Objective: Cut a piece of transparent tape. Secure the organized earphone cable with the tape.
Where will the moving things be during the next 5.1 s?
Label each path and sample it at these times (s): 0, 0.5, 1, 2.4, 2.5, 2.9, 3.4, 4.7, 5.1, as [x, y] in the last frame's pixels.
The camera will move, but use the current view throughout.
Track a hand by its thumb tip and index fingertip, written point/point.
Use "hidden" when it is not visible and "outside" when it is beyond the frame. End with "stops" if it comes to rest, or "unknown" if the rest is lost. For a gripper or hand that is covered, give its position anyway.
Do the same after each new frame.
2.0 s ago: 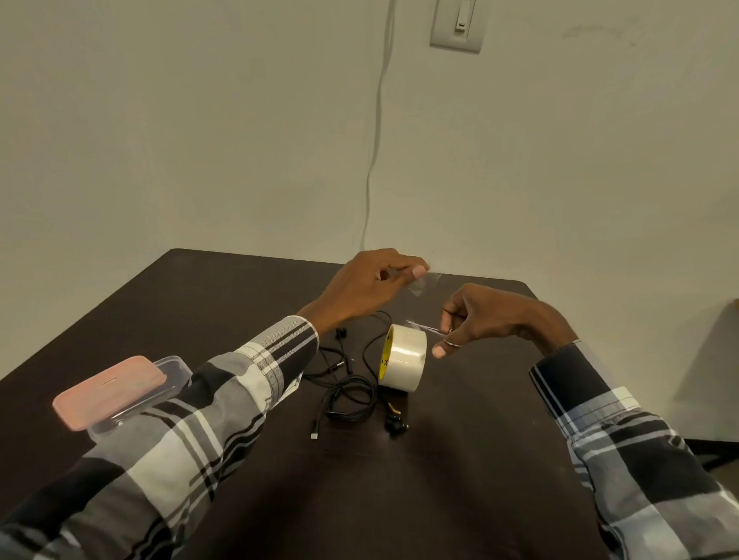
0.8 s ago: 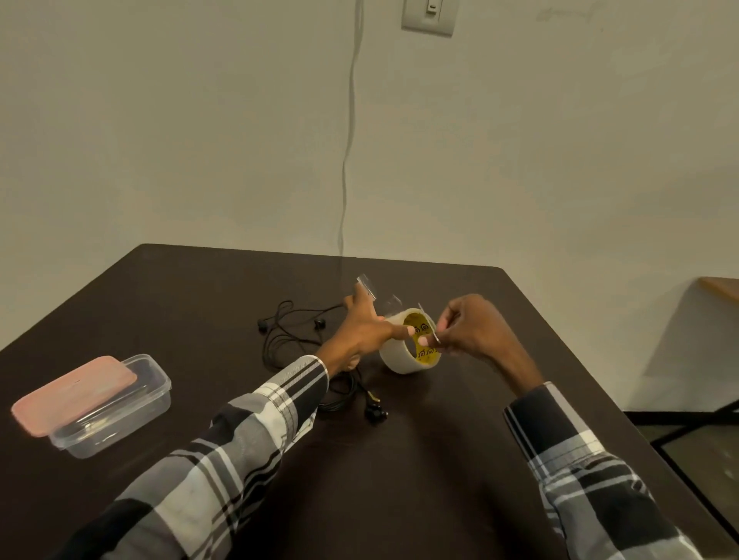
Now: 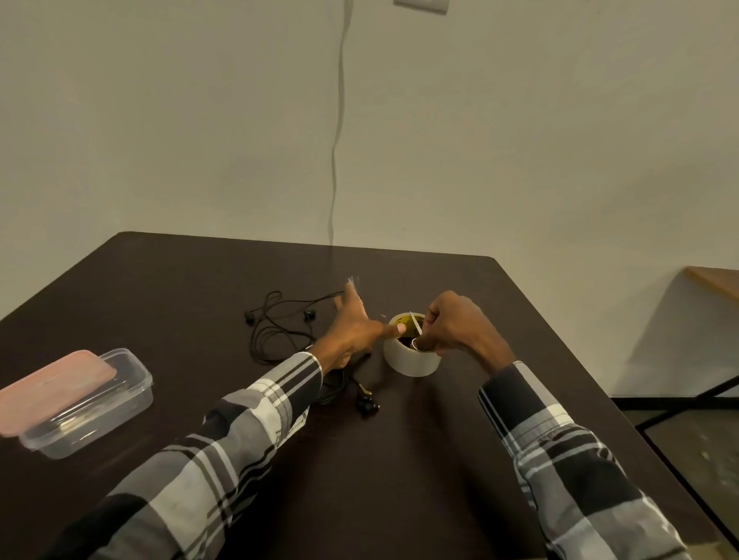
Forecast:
piece of transparent tape: [353, 284] [358, 278] [360, 283] [348, 330] [347, 331] [344, 334] [352, 317] [368, 283] [378, 262]
coiled black earphones with yellow accent: [339, 387] [339, 387] [339, 387] [323, 383] [323, 383] [321, 379] [324, 362] [344, 333] [351, 309]
left hand: [403, 330]/[352, 278] [351, 289]/[354, 271] [347, 279]/[354, 272] [327, 370]/[319, 354] [328, 372]/[320, 355] [325, 354]/[319, 355] [334, 335]/[330, 337] [313, 265]/[344, 312] [347, 280]/[352, 279]
right hand: [415, 341]/[423, 336] [418, 335]/[425, 334] [365, 281]/[376, 281] [349, 333]/[348, 326] [347, 339]/[348, 330] [343, 340]/[348, 331] [347, 323]/[356, 318] [356, 308]/[364, 280] [366, 284]/[376, 258]

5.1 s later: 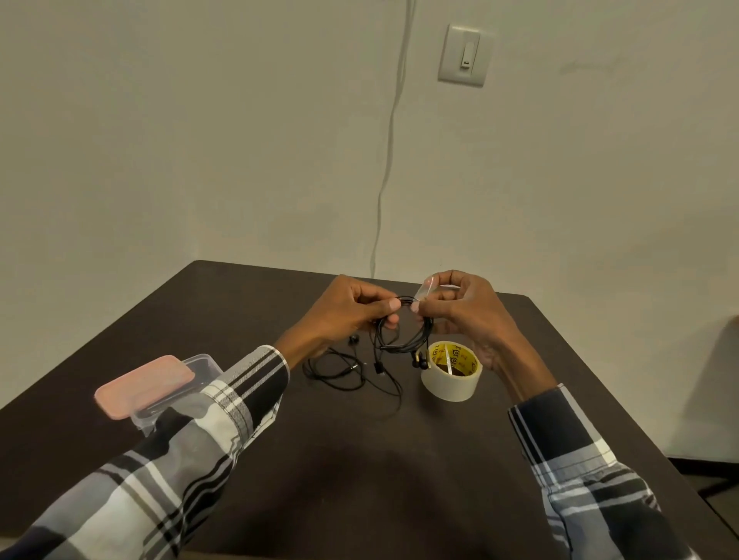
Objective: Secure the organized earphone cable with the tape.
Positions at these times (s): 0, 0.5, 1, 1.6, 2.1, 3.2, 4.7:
piece of transparent tape: [424, 290] [429, 281] [406, 288] [406, 289] [400, 298] [405, 303] [393, 302]
coiled black earphones with yellow accent: [403, 327] [392, 316] [393, 321] [396, 329] stops
left hand: [397, 304]/[400, 304] [389, 290]/[392, 292] [393, 293]/[398, 296] [412, 297]/[410, 306] [387, 288]/[394, 313] [400, 316]/[404, 307] [399, 310]/[395, 296]
right hand: [413, 309]/[422, 287] [439, 272]/[440, 270] [404, 296]/[413, 287] [402, 297]/[409, 287] [398, 313]/[408, 292] [402, 322]/[404, 302] [400, 307]/[398, 296]

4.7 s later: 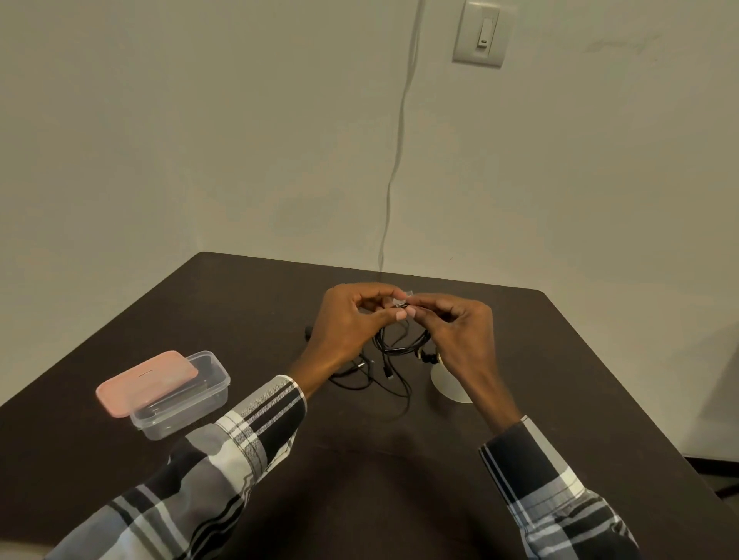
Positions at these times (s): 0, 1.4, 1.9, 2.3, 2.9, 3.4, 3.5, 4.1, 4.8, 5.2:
piece of transparent tape: [403, 301] [403, 321] [407, 324] [404, 321] [407, 333] [400, 324] [402, 323] [404, 319] [292, 295] [177, 320]
coiled black earphones with yellow accent: [403, 334] [405, 347] [404, 348] [405, 348] [405, 357] [397, 352] [397, 352] [404, 345] [298, 323] [195, 348]
left hand: [409, 311]/[405, 295] [399, 320]/[404, 331] [399, 320]/[405, 331] [401, 320]/[406, 334] [418, 339]/[407, 339] [398, 316]/[400, 320] [397, 317]/[398, 319] [394, 334]/[392, 325] [273, 311]/[272, 301] [159, 337]/[157, 325]
right hand: [410, 307]/[408, 295] [409, 321]/[412, 319] [407, 338]/[405, 319] [409, 324]/[409, 324] [424, 312]/[415, 332] [408, 321]/[413, 312] [408, 322]/[407, 323] [420, 325]/[422, 319] [314, 308]/[316, 301] [205, 332]/[207, 326]

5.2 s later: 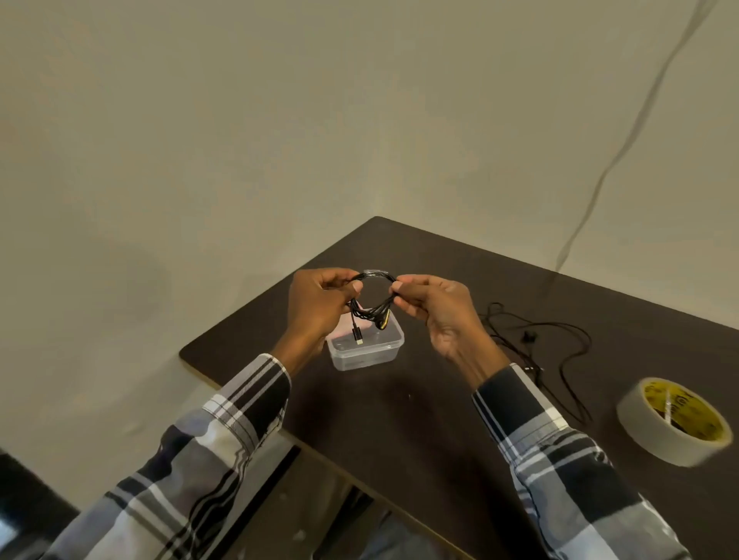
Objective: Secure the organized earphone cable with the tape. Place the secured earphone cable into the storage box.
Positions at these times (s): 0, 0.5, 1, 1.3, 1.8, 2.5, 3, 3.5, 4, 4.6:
piece of transparent tape: [375, 272] [368, 299] [367, 322] hidden hidden hidden hidden hidden hidden hidden
coiled black earphones with yellow accent: [373, 300] [366, 324] [366, 341] [364, 346] [357, 340] stops
black earphones with audio jack: [535, 350] [535, 350] [535, 350] [535, 350] [535, 350] [529, 348] [570, 320] [572, 311] [542, 329] [563, 316]
left hand: [358, 283]/[361, 273] [354, 308]/[354, 296] [356, 318]/[350, 311] [353, 325]/[343, 317] [457, 325]/[451, 327] [505, 333]/[510, 331] [530, 320]/[526, 316] [517, 304]/[523, 316] [534, 286]/[541, 293] [535, 306]/[534, 308]
right hand: [394, 290]/[397, 285] [388, 315]/[390, 310] [381, 318]/[380, 318] [372, 321]/[376, 323] [497, 316]/[493, 321] [523, 359]/[524, 363] [632, 287]/[620, 289] [722, 254]/[708, 253] [597, 318]/[633, 287] [637, 246]/[624, 257]

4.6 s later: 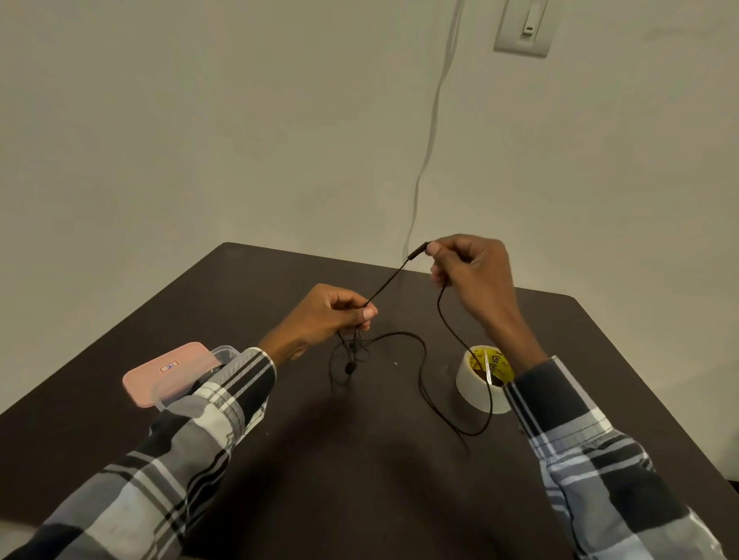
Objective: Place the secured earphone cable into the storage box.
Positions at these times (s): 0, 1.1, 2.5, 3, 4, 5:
black earphones with audio jack: [387, 318] [366, 338] [405, 341] [415, 338] [398, 337] [387, 329]
left hand: [373, 310]/[374, 312] [362, 303]/[361, 309] [360, 269]/[344, 276] [409, 261]/[414, 265] [385, 234]/[388, 235] [365, 216]/[371, 214]
right hand: [432, 244]/[425, 256] [370, 336]/[372, 334] [412, 283]/[411, 283] [405, 262]/[412, 271] [416, 240]/[422, 252] [444, 243]/[448, 256]

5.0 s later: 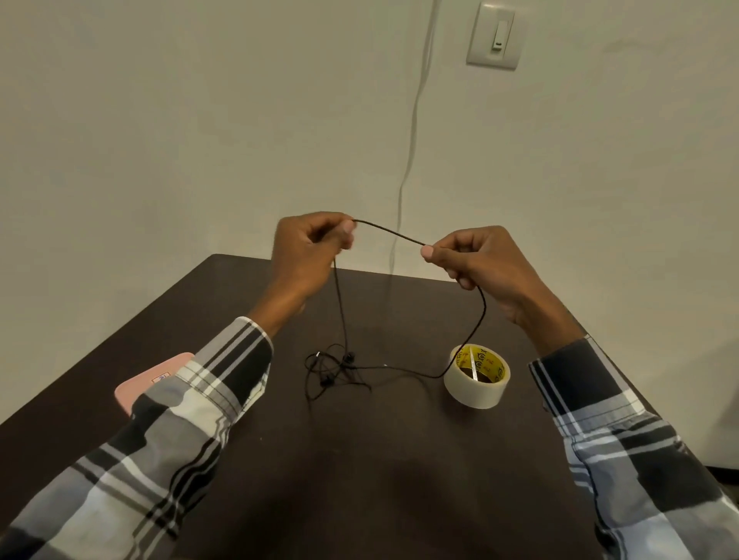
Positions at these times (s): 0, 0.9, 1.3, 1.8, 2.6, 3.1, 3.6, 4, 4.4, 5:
black earphones with audio jack: [369, 329] [369, 331] [377, 335] [379, 332] [380, 312] [396, 304] [382, 296] [375, 297] [370, 303] [371, 313]
left hand: [349, 224]/[354, 222] [323, 220]/[326, 218] [375, 248]/[372, 235] [354, 222]/[358, 224] [361, 216]/[368, 221] [399, 269]/[394, 242] [357, 212]/[365, 217] [343, 209]/[353, 214] [321, 232]/[324, 229] [319, 278]/[335, 275]
right hand: [423, 247]/[428, 260] [442, 240]/[450, 254] [417, 246]/[424, 256] [439, 243]/[446, 253] [427, 255]/[432, 264] [420, 255]/[421, 263] [436, 264]/[436, 272] [443, 265]/[442, 271] [467, 268]/[462, 268] [458, 277]/[449, 269]

